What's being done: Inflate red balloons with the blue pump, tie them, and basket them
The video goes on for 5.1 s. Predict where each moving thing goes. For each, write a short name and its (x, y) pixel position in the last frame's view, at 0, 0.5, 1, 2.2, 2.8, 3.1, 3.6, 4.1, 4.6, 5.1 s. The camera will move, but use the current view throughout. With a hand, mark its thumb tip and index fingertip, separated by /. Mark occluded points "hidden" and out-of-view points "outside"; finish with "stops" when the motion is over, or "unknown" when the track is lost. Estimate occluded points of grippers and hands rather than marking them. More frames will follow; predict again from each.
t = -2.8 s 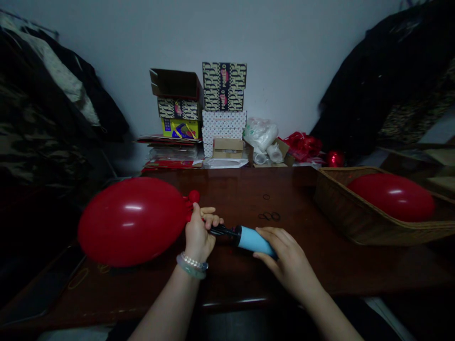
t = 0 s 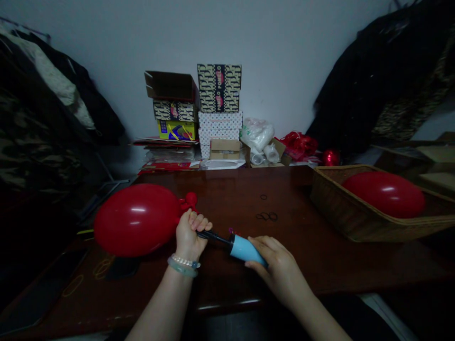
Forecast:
red balloon: (137, 220) (144, 224) (133, 231) (127, 223) (147, 225) (144, 215) (125, 231) (148, 219) (133, 226) (125, 230)
left hand: (195, 210)/(189, 225) (198, 208)/(193, 225) (186, 207)/(180, 222) (187, 207)/(181, 222) (202, 208)/(197, 225) (200, 207)/(195, 224) (186, 207)/(179, 221) (201, 209)/(196, 225) (190, 207)/(184, 222) (186, 207)/(179, 222)
right hand: (248, 261)/(246, 240) (247, 268)/(244, 245) (260, 269)/(254, 248) (258, 267)/(253, 246) (245, 266)/(243, 246) (244, 269)/(241, 248) (259, 267)/(254, 246) (247, 267)/(245, 246) (248, 265)/(246, 243) (253, 262)/(250, 242)

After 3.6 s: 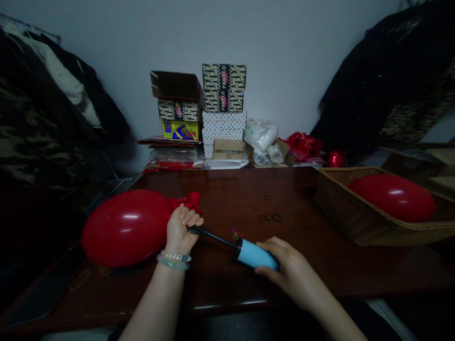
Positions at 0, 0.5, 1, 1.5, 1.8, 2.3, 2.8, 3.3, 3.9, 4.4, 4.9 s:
red balloon: (128, 227) (150, 216) (136, 222) (128, 226) (150, 220) (123, 222) (125, 224) (143, 207) (120, 230) (145, 213) (126, 224)
blue hand pump: (244, 251) (237, 250) (237, 249) (241, 247) (235, 247) (233, 247) (240, 248) (234, 249) (242, 248) (235, 250) (239, 249)
left hand: (188, 205)/(181, 219) (203, 207)/(197, 223) (192, 205)/(186, 220) (188, 206)/(181, 219) (200, 207)/(194, 222) (189, 204)/(181, 220) (182, 203)/(175, 218) (203, 202)/(200, 224) (179, 203)/(173, 218) (202, 205)/(197, 223) (186, 202)/(182, 220)
right hand: (260, 268)/(255, 246) (248, 267)/(246, 246) (249, 265)/(247, 243) (255, 262)/(252, 242) (246, 265)/(244, 243) (245, 263)/(244, 241) (253, 263)/(251, 244) (244, 265)/(243, 245) (256, 263)/(253, 242) (245, 267)/(245, 246) (252, 265)/(249, 244)

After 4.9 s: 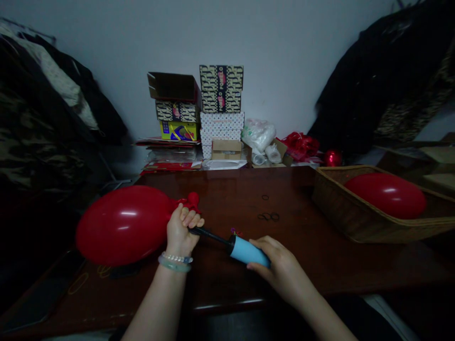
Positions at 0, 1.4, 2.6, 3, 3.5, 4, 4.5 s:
red balloon: (125, 225) (120, 226) (119, 230) (130, 226) (148, 218) (110, 230) (155, 216)
left hand: (185, 203)/(181, 220) (177, 203)/(175, 219) (181, 203)/(178, 220) (187, 204)/(183, 221) (200, 205)/(197, 224) (180, 203)/(177, 219) (205, 207)/(202, 225)

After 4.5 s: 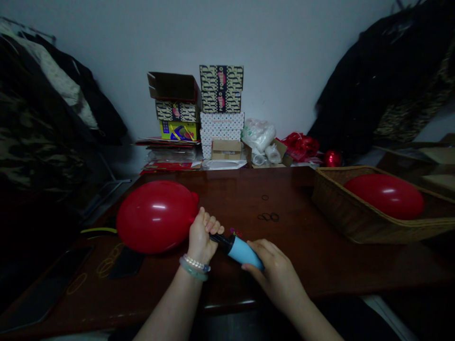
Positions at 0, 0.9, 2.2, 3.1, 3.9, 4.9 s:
red balloon: (156, 217) (125, 230) (121, 227) (125, 223) (147, 224) (134, 229)
left hand: (206, 207)/(203, 225) (187, 207)/(185, 222) (185, 206)/(184, 222) (191, 204)/(191, 223) (200, 208)/(202, 227) (195, 206)/(196, 225)
right hand: (247, 264)/(245, 244) (256, 258)/(254, 240) (256, 257)/(252, 236) (255, 266)/(249, 242) (246, 263)/(242, 241) (252, 259)/(247, 237)

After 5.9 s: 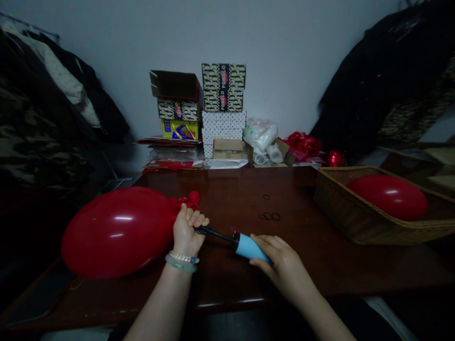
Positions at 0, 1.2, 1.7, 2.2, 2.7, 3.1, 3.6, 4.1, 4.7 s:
red balloon: (119, 232) (120, 232) (140, 221) (111, 236) (142, 226) (127, 228) (117, 236) (148, 222) (121, 236)
left hand: (187, 202)/(187, 220) (189, 203)/(189, 219) (198, 204)/(199, 222) (178, 203)/(180, 219) (200, 207)/(202, 224) (187, 203)/(189, 220) (187, 204)/(189, 220) (201, 204)/(203, 224) (188, 205)/(190, 220)
right hand: (254, 259)/(250, 236) (251, 258)/(248, 235) (247, 259)/(245, 236) (259, 256)/(254, 235) (248, 257)/(245, 235) (251, 258)/(247, 235) (258, 256)/(252, 234) (248, 259)/(245, 238) (261, 253)/(256, 234)

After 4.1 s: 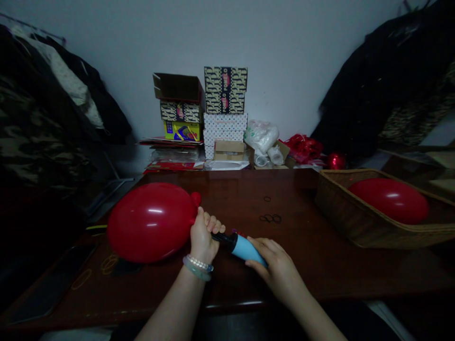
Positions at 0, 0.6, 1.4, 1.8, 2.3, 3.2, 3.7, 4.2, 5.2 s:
red balloon: (151, 222) (125, 236) (137, 226) (120, 232) (142, 223) (150, 221) (102, 234) (123, 233) (112, 234)
blue hand pump: (240, 246) (251, 242) (249, 244) (248, 244) (246, 244) (240, 246) (246, 243) (249, 245) (250, 247)
left hand: (202, 205)/(205, 225) (190, 205)/(192, 221) (188, 202)/(189, 219) (194, 201)/(197, 222) (196, 203)/(201, 223) (202, 204)/(205, 224) (180, 199)/(185, 219) (185, 201)/(188, 221) (179, 201)/(181, 218)
right hand: (249, 261)/(246, 239) (262, 254)/(257, 235) (262, 257)/(256, 237) (259, 257)/(254, 236) (257, 258)/(253, 237) (250, 259)/(248, 238) (260, 256)/(256, 235) (262, 256)/(256, 236) (264, 258)/(258, 238)

